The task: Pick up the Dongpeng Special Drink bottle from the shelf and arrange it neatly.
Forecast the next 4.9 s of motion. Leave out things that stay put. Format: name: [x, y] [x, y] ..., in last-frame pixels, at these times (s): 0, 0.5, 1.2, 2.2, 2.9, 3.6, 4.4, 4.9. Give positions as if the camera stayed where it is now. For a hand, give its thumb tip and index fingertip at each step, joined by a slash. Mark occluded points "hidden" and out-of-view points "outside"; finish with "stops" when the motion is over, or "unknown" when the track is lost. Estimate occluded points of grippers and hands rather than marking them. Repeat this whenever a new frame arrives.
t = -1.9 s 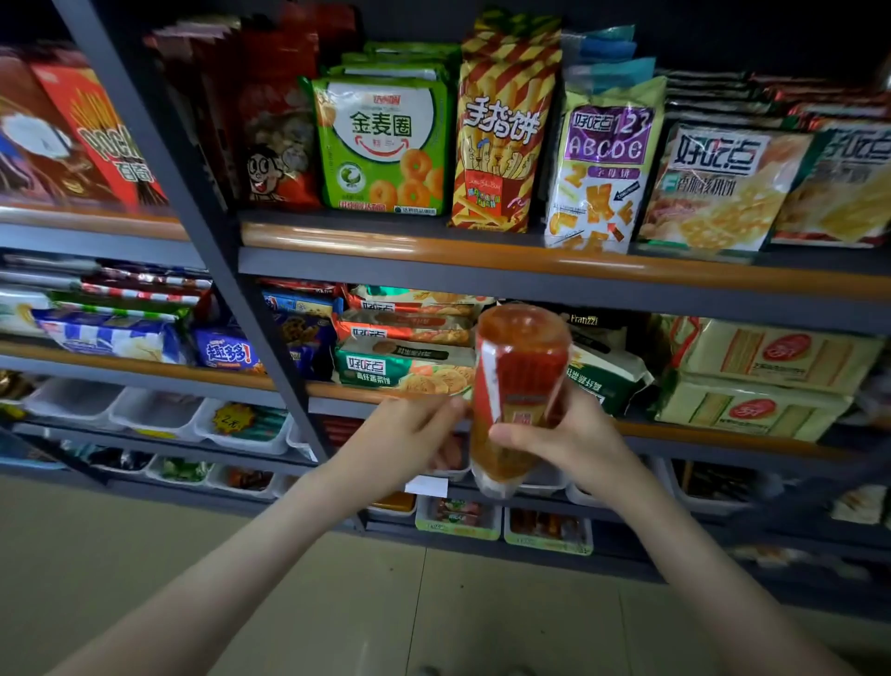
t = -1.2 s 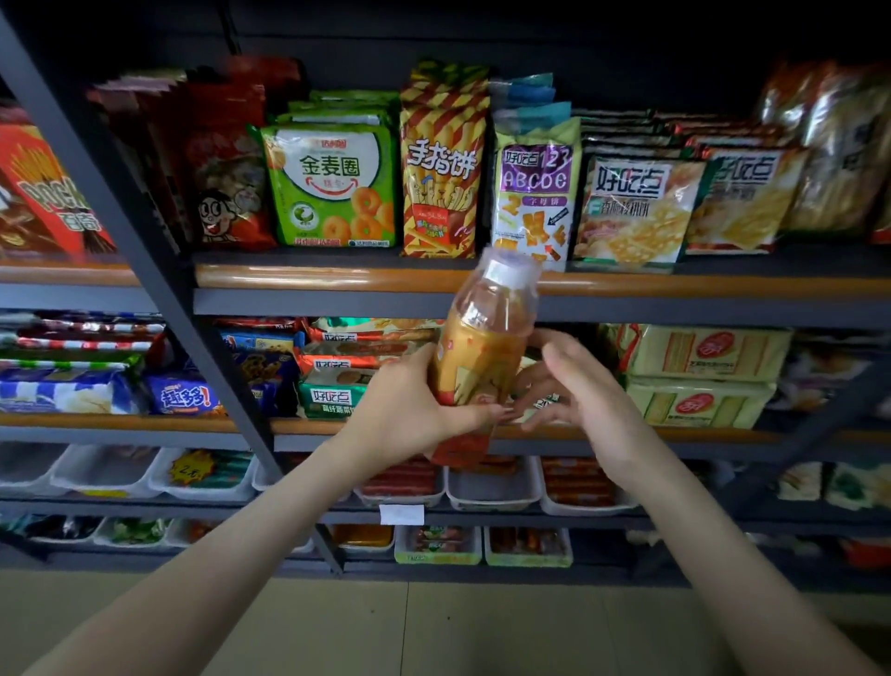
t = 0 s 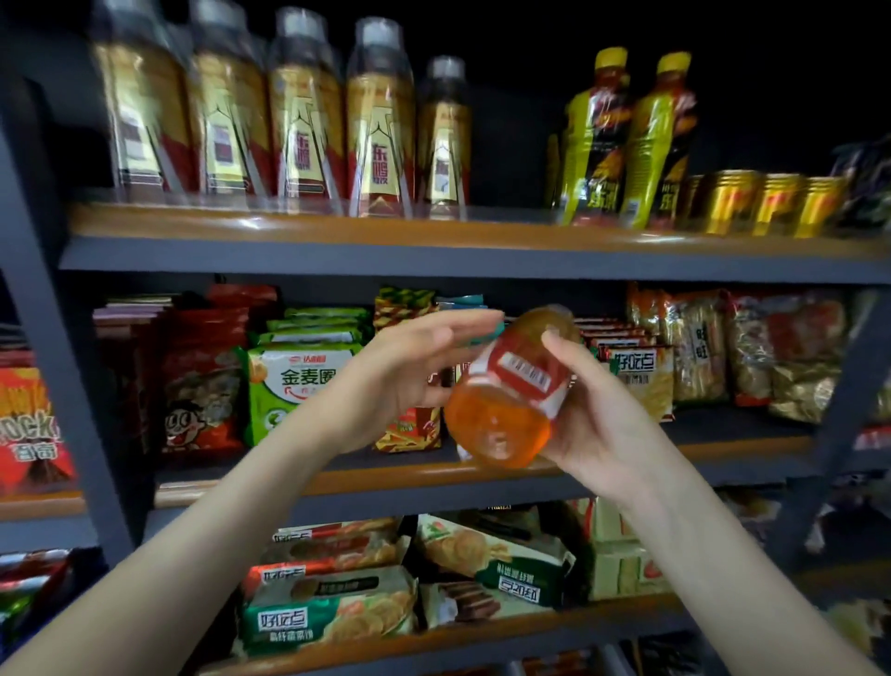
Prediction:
gold and red Dongpeng drink bottle: [512, 387] [489, 419] [505, 369] [559, 78] [503, 149] [499, 164] [507, 155] [507, 155]
gold and red Dongpeng drink bottle: [444, 142] [444, 142] [444, 142] [444, 142] [444, 142] [444, 142] [444, 142] [504, 51]
left hand: [485, 346]/[506, 314] [504, 480]/[469, 376] [522, 413]/[504, 343] [428, 152]/[421, 77] [421, 152]/[415, 106] [424, 150]/[415, 100] [415, 166]/[398, 116] [456, 149]/[424, 61]
right hand: [532, 337]/[521, 326] [480, 423]/[495, 355] [536, 358]/[569, 226] [522, 138]/outside [483, 190]/[511, 71] [487, 208]/[489, 109] [422, 171]/[455, 41] [483, 127]/outside

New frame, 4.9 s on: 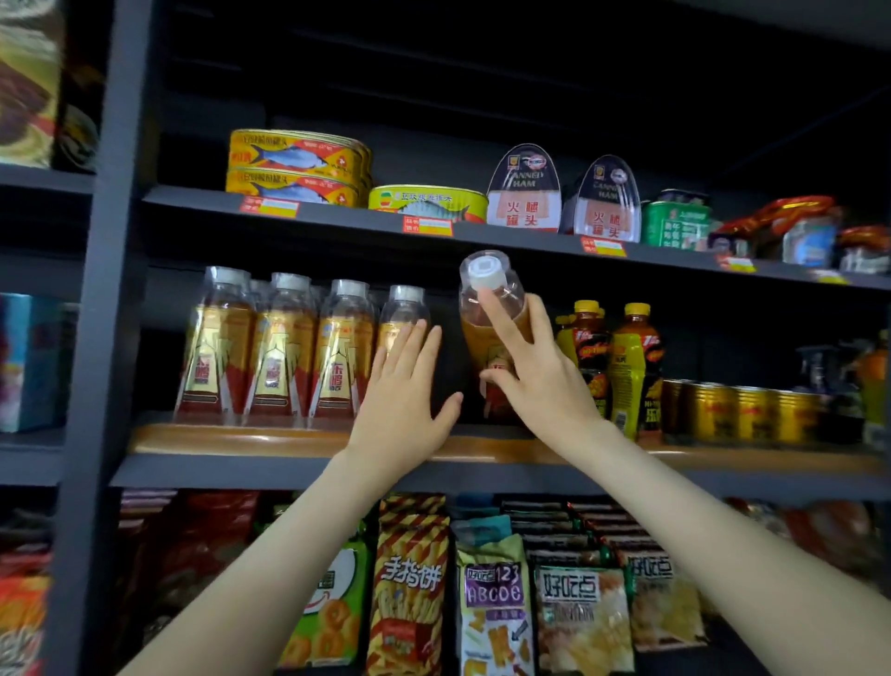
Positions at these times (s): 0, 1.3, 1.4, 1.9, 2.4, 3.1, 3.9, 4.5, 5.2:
gold and red Dongpeng drink bottle: [497, 332] outside outside outside outside outside [669, 426] [511, 335] [507, 370]
left hand: [461, 385]/[437, 322] outside outside outside outside outside [471, 460]/[472, 406] [420, 382]/[415, 328] [417, 384]/[414, 335]
right hand: [483, 369]/[491, 284] outside outside outside outside outside [599, 472]/[729, 379] [487, 366]/[537, 283] [485, 394]/[533, 320]

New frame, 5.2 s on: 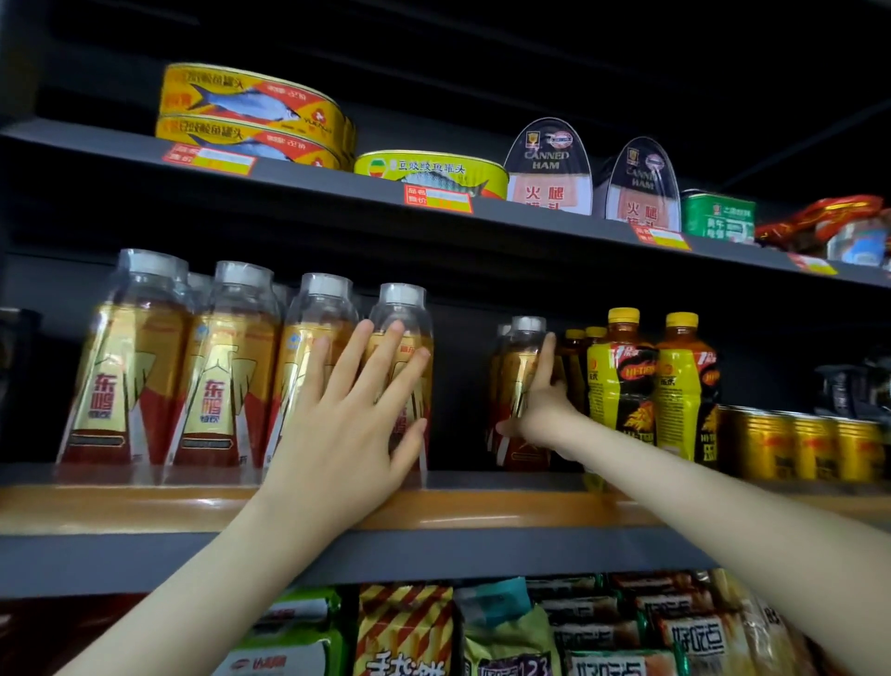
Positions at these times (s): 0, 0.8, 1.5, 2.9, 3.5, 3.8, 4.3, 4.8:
left hand: [420, 416]/[414, 349] [415, 418]/[409, 356] [366, 395]/[362, 346] unknown
right hand: [496, 423]/[555, 332] [502, 449]/[503, 342] [412, 332]/[436, 259] unknown

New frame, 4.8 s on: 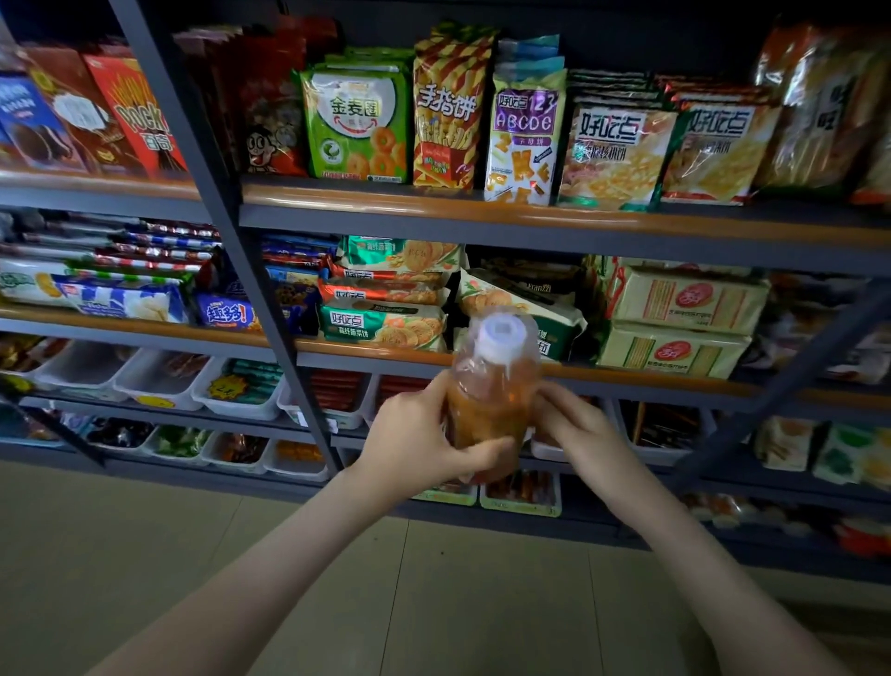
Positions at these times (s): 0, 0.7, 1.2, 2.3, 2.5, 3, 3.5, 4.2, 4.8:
gold and red Dongpeng drink bottle: [491, 397] [499, 425] [545, 276] outside outside outside outside outside outside
left hand: [509, 439]/[475, 394] [523, 419]/[492, 439] [588, 263]/[504, 290] outside outside outside outside outside outside
right hand: [523, 395]/[504, 384] [522, 376]/[533, 315] [509, 314]/[631, 166] outside outside outside outside outside outside

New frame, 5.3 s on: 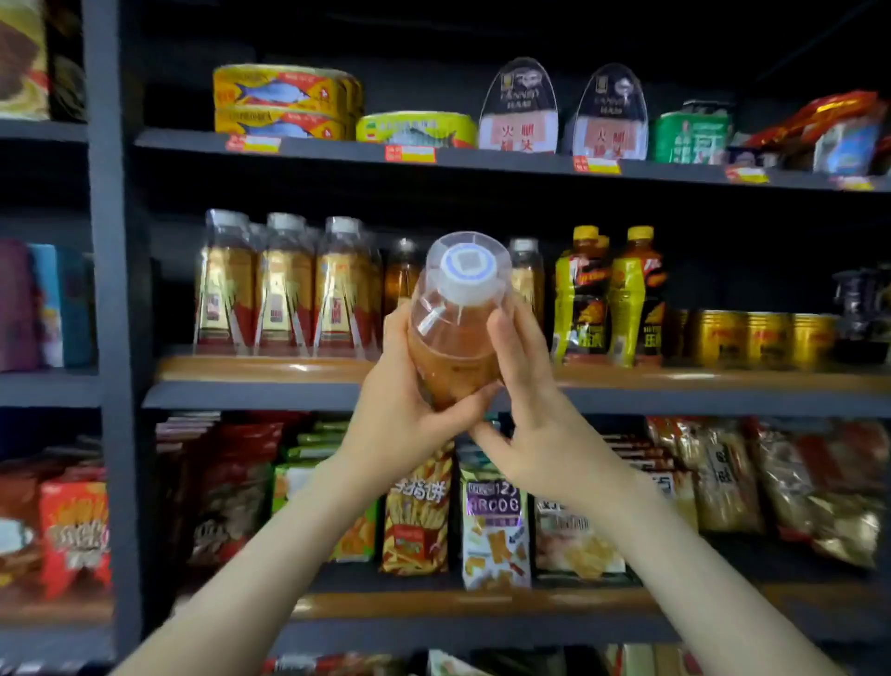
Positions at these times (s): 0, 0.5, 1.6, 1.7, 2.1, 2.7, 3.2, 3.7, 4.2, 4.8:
gold and red Dongpeng drink bottle: [459, 328] outside outside outside outside outside outside outside [569, 635] [536, 273]
left hand: [498, 390]/[445, 302] outside outside outside outside outside outside outside outside/[541, 594] [356, 343]/[362, 289]
right hand: [457, 413]/[499, 301] outside outside outside outside outside outside outside [539, 655]/[607, 503] [490, 292]/[596, 254]

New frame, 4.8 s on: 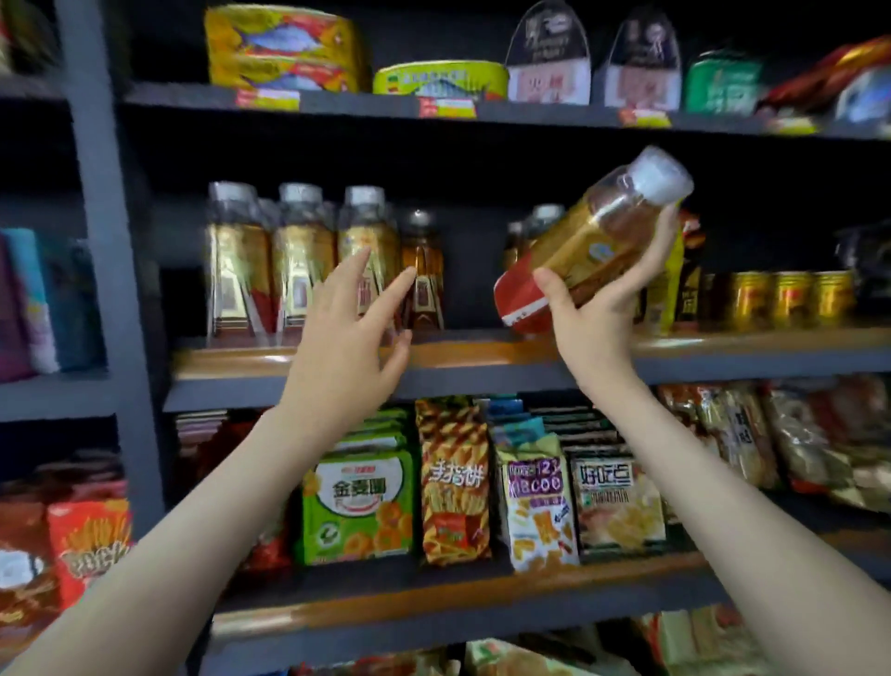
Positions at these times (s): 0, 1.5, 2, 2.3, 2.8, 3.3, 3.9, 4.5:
gold and red Dongpeng drink bottle: [592, 244] [563, 269] [563, 269] [563, 269] [563, 269] [563, 269] [563, 269] hidden
gold and red Dongpeng drink bottle: [420, 272] [420, 272] [424, 283] [449, 280] [438, 259] [493, 277] [691, 597] outside
left hand: [400, 329]/[403, 270] [391, 280]/[372, 221] [387, 287]/[369, 222] [388, 286]/[370, 221] [396, 283]/[374, 219] [516, 341]/[473, 243] outside/[682, 563] outside
right hand: [547, 267]/[665, 219] [446, 280]/[456, 189] [413, 295]/[399, 218] [437, 293]/[428, 209] [453, 288]/[405, 211] [484, 342]/[502, 238] [732, 664]/[690, 570] outside

